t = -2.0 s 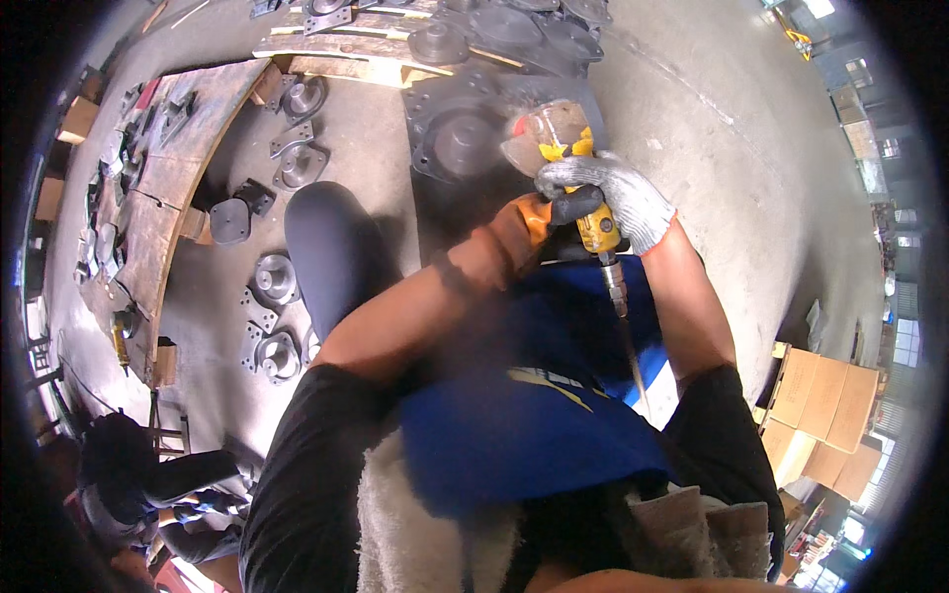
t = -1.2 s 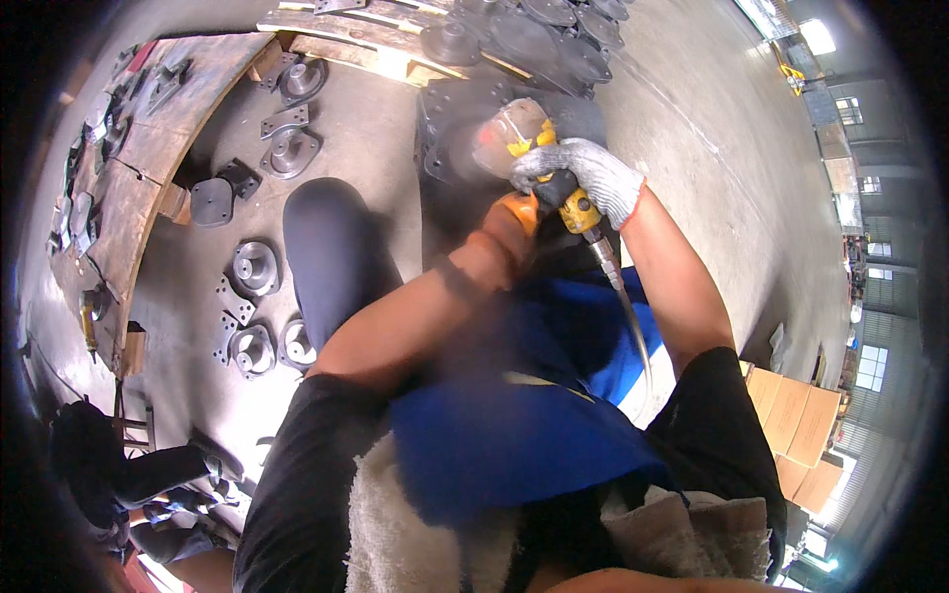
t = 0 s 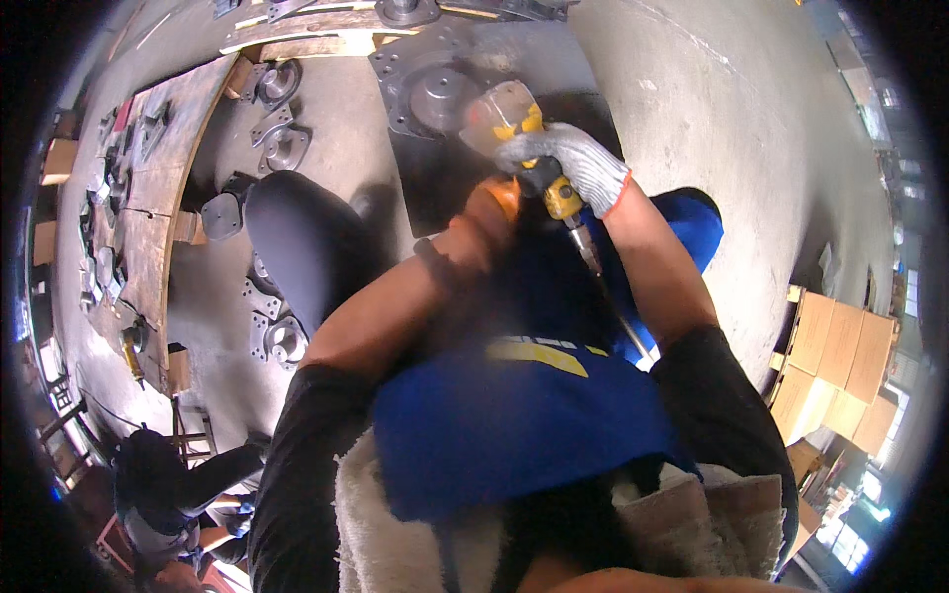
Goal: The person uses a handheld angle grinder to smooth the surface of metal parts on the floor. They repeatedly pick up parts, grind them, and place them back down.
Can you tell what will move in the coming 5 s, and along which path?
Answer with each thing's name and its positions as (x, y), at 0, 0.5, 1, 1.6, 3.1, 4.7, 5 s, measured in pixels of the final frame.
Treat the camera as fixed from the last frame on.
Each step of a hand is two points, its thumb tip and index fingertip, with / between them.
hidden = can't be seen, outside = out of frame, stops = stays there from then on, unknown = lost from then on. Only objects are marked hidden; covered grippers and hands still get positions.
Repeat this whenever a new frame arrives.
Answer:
left hand: (552, 207)/(557, 183) (544, 194)/(551, 166) (546, 194)/(554, 169) (529, 198)/(539, 170) (532, 196)/(535, 184) (529, 197)/(532, 171) (517, 205)/(523, 185)
right hand: (509, 157)/(509, 150) (502, 140)/(497, 143) (509, 137)/(500, 148) (501, 155)/(500, 148) (495, 158)/(490, 154) (499, 147)/(494, 149) (493, 154)/(493, 157)

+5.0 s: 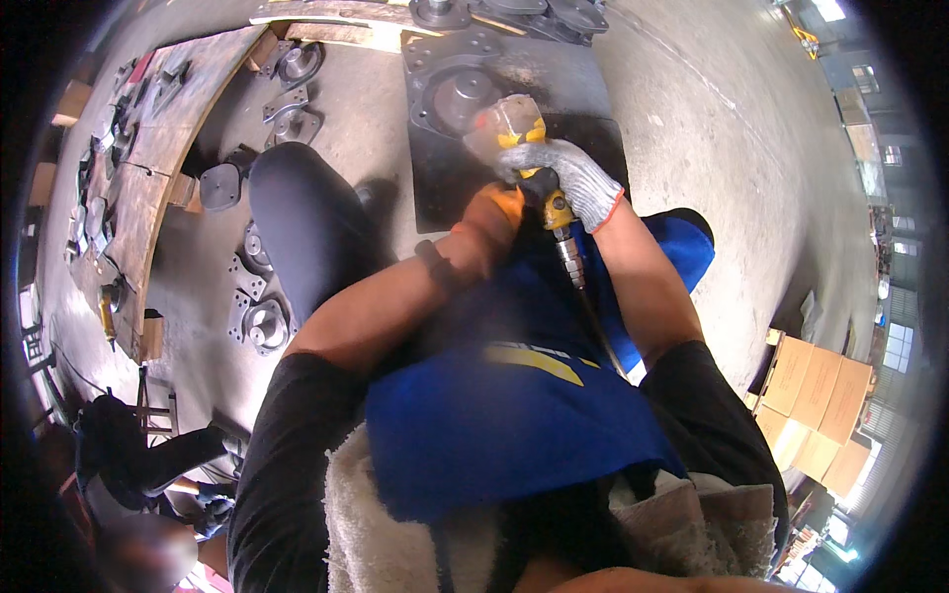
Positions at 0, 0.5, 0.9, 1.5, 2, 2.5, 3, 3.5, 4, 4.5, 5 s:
yellow pneumatic angle grinder: (529, 150) (515, 148) (522, 154) (526, 151) (596, 159) (585, 164) (573, 119) (585, 114) (582, 120) (577, 130) (573, 128)
dark metal casting with round hub and drilled flange: (460, 89) (460, 89) (460, 89) (460, 89) (465, 87) (488, 84) (492, 76) stops
left hand: (520, 215)/(528, 196) (519, 210)/(526, 199) (515, 218)/(525, 199) (530, 212)/(539, 191) (426, 107)/(423, 102) (485, 161)/(493, 145) (565, 172)/(576, 155) (548, 179)/(552, 169) (548, 177)/(554, 164) (548, 180)/(558, 170) (552, 178)/(557, 174)
right hand: (508, 159)/(505, 163) (497, 158)/(492, 164) (507, 159)/(502, 170) (507, 151)/(503, 164) (577, 152)/(567, 159) (569, 160)/(562, 169) (564, 110)/(555, 113) (573, 106)/(561, 110) (576, 111)/(559, 115) (568, 123)/(552, 128) (566, 119)/(551, 126)

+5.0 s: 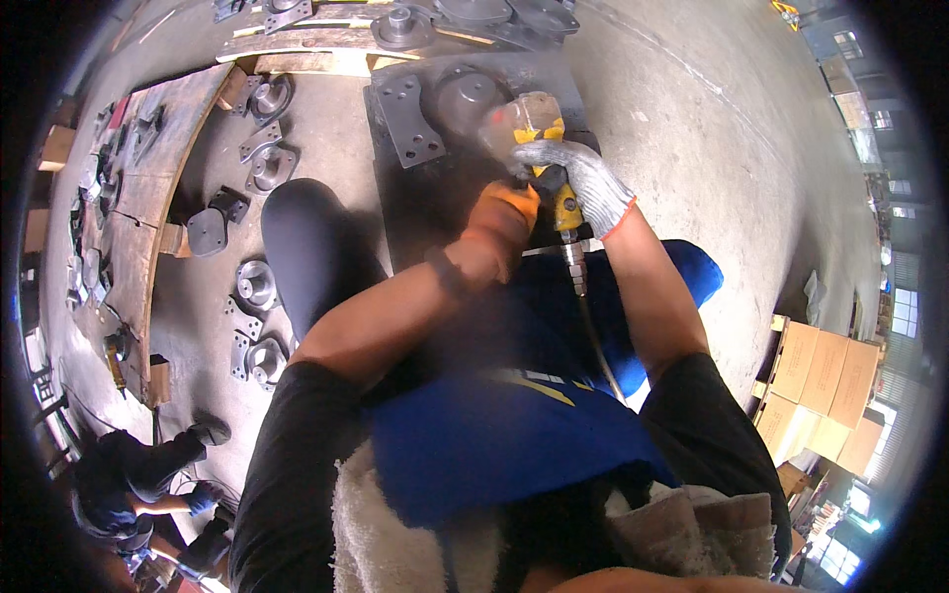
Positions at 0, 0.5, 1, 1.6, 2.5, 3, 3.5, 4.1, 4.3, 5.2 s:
yellow pneumatic angle grinder: (546, 151) (542, 153) (543, 144) (541, 154) (544, 143) (582, 145) (573, 159) (580, 161) (579, 163) (513, 180)
dark metal casting with round hub and drilled flange: (455, 104) (455, 104) (455, 104) (455, 104) (455, 104) (455, 104) (452, 104) (423, 111) (422, 112) (431, 113)
left hand: (530, 203)/(534, 197) (529, 206)/(531, 199) (531, 200)/(535, 196) (524, 214)/(526, 205) (531, 200)/(533, 191) (513, 211)/(519, 193) (435, 182)/(449, 157) (395, 172)/(392, 161) (386, 182)/(384, 169) (498, 241)/(508, 226)
right hand: (534, 147)/(520, 154) (525, 151)/(514, 158) (530, 147)/(515, 151) (529, 159)/(518, 165) (528, 139)/(516, 146) (568, 133)/(551, 141) (558, 143)/(552, 149) (565, 154)/(567, 154) (567, 156)/(560, 159) (491, 186)/(487, 194)

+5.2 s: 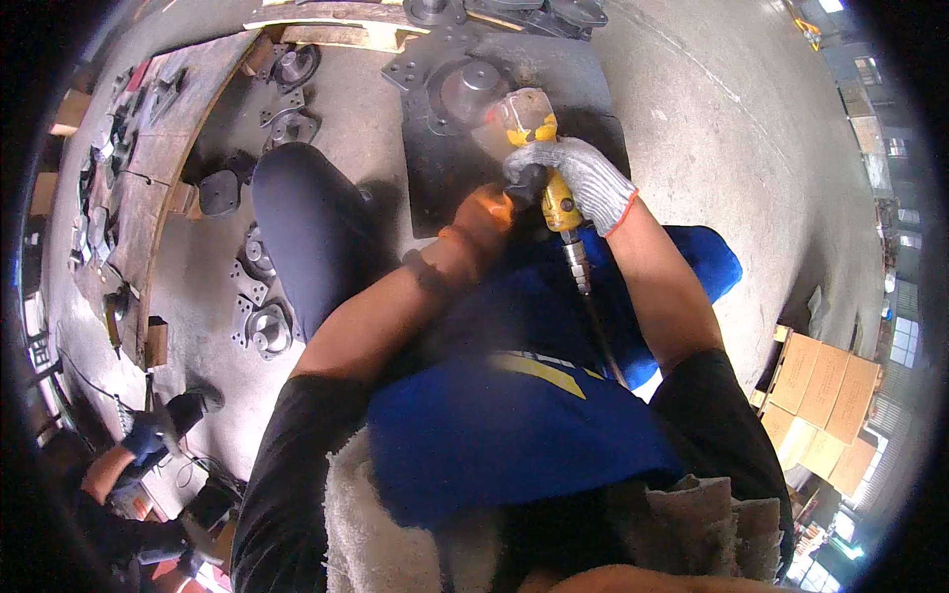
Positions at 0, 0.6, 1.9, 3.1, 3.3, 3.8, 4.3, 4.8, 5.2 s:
yellow pneumatic angle grinder: (541, 151) (532, 153) (532, 156) (620, 150) (625, 159) (635, 171) (584, 195) (528, 178) (519, 171)
dark metal casting with round hub and drilled flange: (463, 85) (463, 85) (463, 85) (463, 85) (463, 85) (459, 78) (456, 109) stops
left hand: (520, 213)/(530, 199) (503, 208)/(515, 193) (521, 222)/(527, 202) (523, 202)/(519, 196) (447, 128)/(448, 101) (461, 104)/(450, 75) (441, 169)/(438, 159) (518, 256)/(530, 232) (504, 232)/(517, 219)
right hand: (521, 151)/(515, 161) (514, 157)/(503, 161) (509, 156)/(500, 165) (611, 132)/(595, 135) (616, 145)/(602, 149) (629, 162)/(609, 166) (566, 198)/(556, 201) (512, 196)/(500, 193) (501, 173)/(493, 182)

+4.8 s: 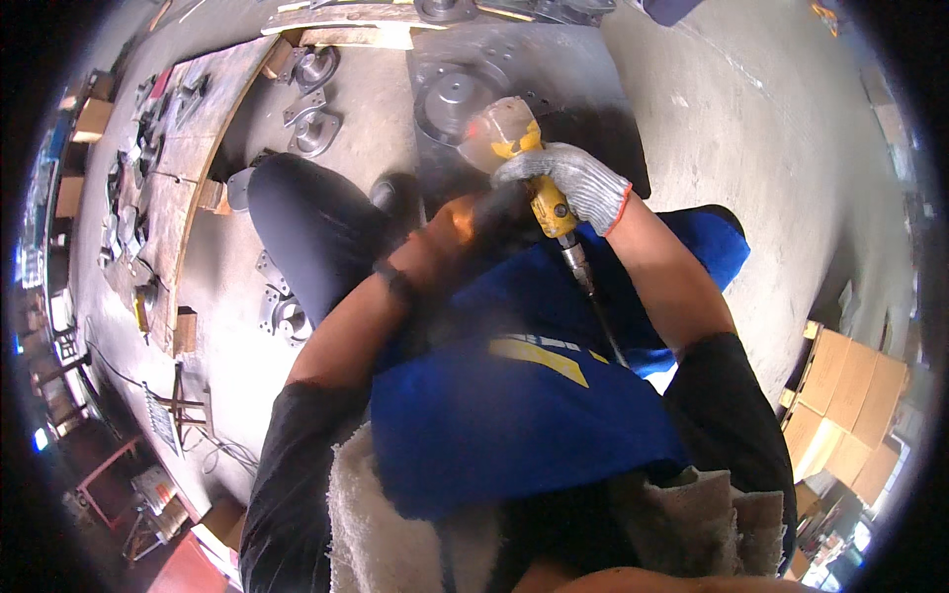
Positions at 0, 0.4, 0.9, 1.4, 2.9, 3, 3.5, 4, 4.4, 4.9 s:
yellow pneumatic angle grinder: (529, 160) (522, 154) (531, 148) (510, 160) (654, 102) (672, 102) (677, 152) (645, 136) (614, 108) (585, 95)
dark metal casting with round hub and drilled flange: (466, 98) (466, 98) (466, 98) (466, 98) (466, 98) (466, 98) (469, 88) (481, 85) (488, 83) (488, 83)
left hand: (522, 236)/(533, 212) (510, 215)/(524, 202) (518, 229)/(530, 215) (505, 243)/(510, 219) (478, 135)/(444, 111) (445, 134)/(409, 107) (427, 100)/(420, 75) (445, 77)/(451, 53) (561, 175)/(577, 143) (606, 180)/(609, 146)
right hand: (514, 177)/(504, 176) (504, 156)/(498, 166) (518, 142)/(501, 157) (497, 164)/(492, 176) (646, 98)/(623, 102) (664, 94)/(647, 100) (668, 143)/(652, 142) (634, 126)/(617, 133) (601, 102)/(587, 108) (570, 86)/(565, 100)

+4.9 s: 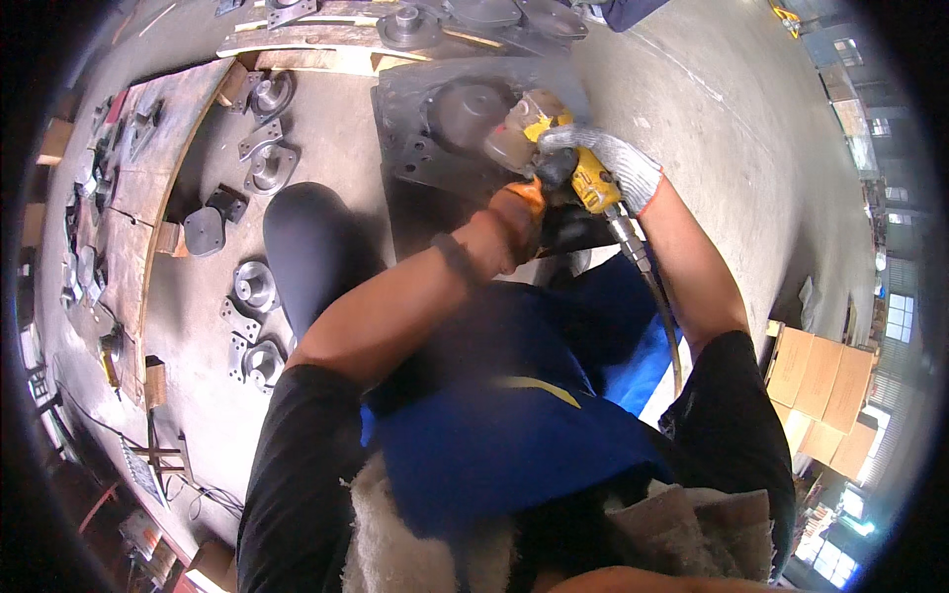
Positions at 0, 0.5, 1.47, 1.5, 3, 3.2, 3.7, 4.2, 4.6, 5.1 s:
left hand: (584, 232)/(587, 195) (593, 207)/(586, 172) (555, 218)/(554, 193) (561, 215)/(561, 190) (543, 219)/(550, 192) (547, 220)/(555, 189) (570, 225)/(562, 193) (547, 222)/(546, 201) (554, 217)/(552, 198) (558, 226)/(546, 198)
right hand: (553, 138)/(544, 149) (576, 139)/(556, 146) (539, 151)/(527, 158) (542, 153)/(529, 160) (566, 141)/(549, 145) (570, 143)/(544, 145) (563, 146)/(552, 150) (558, 139)/(547, 142) stops

